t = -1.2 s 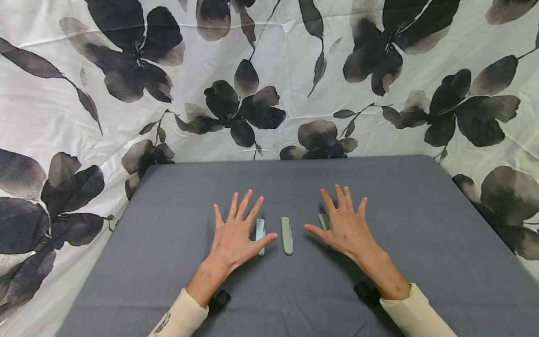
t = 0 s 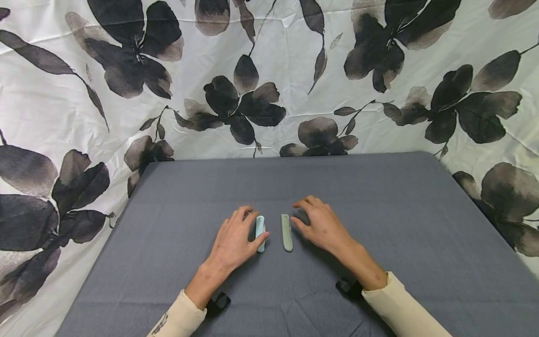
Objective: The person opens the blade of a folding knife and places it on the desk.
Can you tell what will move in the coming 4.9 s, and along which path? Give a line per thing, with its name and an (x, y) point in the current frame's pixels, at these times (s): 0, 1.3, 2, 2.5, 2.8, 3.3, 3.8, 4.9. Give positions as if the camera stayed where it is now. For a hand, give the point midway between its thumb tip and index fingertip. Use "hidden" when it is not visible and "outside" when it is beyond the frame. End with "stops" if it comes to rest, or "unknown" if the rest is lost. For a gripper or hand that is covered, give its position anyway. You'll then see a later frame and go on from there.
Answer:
light blue folding knife: (260, 232) (260, 232) (260, 232) (260, 232) (260, 232) (260, 232) (258, 229) (259, 217)
left hand: (271, 225) (267, 237) (266, 240) (265, 240) (265, 240) (266, 240) (265, 237) (264, 217)
right hand: (297, 214) (280, 220) (276, 219) (274, 218) (270, 216) (268, 219) (266, 217) (266, 206)

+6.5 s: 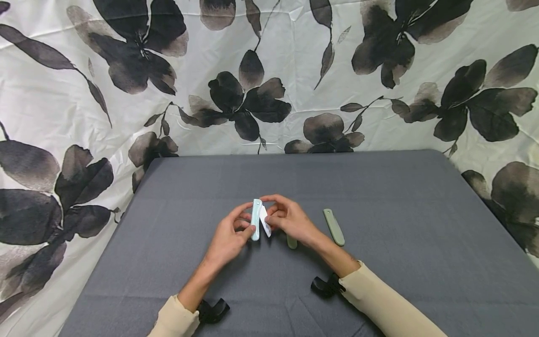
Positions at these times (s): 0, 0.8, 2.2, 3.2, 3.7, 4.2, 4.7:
left hand: (261, 215) (258, 215) (259, 223) (257, 227) (258, 226) (259, 228) (260, 233)
right hand: (268, 210) (269, 214) (276, 217) (278, 217) (280, 215) (282, 217) (283, 220)

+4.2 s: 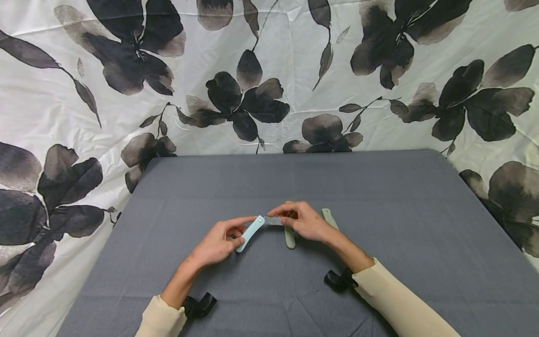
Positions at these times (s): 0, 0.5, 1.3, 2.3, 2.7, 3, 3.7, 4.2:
light blue folding knife: (256, 225) (259, 231) (259, 240) (260, 236) (258, 228) (257, 225) (252, 226) (252, 229)
left hand: (257, 230) (258, 235) (256, 243) (260, 242) (261, 242) (264, 241) (259, 241) (258, 242)
right hand: (280, 219) (281, 222) (279, 227) (275, 201) (274, 197) (272, 197) (267, 201) (268, 203)

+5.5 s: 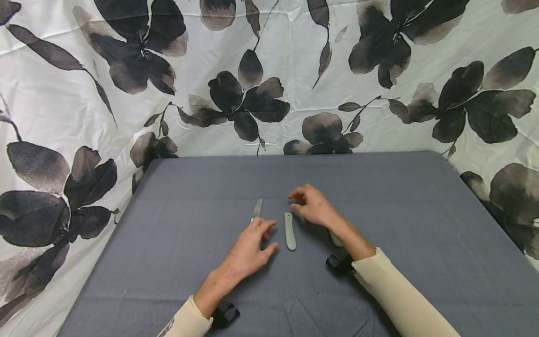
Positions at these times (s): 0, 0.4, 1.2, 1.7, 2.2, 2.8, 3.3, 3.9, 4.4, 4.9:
green folding knife: (290, 231) (290, 231) (293, 229) (293, 224) (292, 220) (287, 217) (287, 220) (282, 224) (279, 219) (279, 218)
left hand: (284, 235) (297, 237) (297, 232) (297, 231) (297, 226) (293, 216) (292, 219) (286, 226) (283, 221) (283, 220)
right hand: (296, 202) (299, 211) (299, 214) (299, 211) (299, 208) (296, 205) (296, 208) (295, 214) stops

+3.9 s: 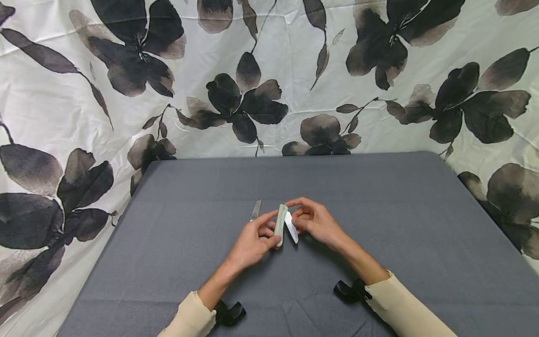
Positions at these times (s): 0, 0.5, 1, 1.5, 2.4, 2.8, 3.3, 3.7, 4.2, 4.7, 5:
green folding knife: (281, 224) (278, 218) (277, 215) (276, 214) (275, 220) (277, 218) (277, 215) (275, 212) (276, 217) (280, 222) (281, 226)
left hand: (286, 225) (283, 220) (282, 219) (282, 221) (280, 228) (280, 228) (280, 228) (279, 227) (279, 230) (279, 235) (280, 239)
right hand: (294, 213) (293, 215) (295, 214) (297, 214) (300, 218) (302, 218) (304, 216) (303, 216) (305, 217) stops

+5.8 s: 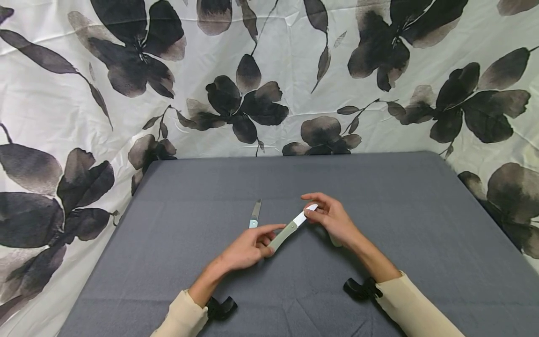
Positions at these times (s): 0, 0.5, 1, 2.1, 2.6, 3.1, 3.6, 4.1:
green folding knife: (291, 227) (287, 230) (283, 229) (278, 220) stops
green folding knife: hidden hidden hidden hidden (333, 235) (333, 235) (329, 233) (321, 234)
left hand: (286, 238) (289, 243) (289, 244) (285, 241) (292, 233) (308, 235) (320, 239) (322, 241)
right hand: (309, 206) (305, 200) (299, 201) (293, 203) (303, 202) (323, 206) (328, 215) (329, 218)

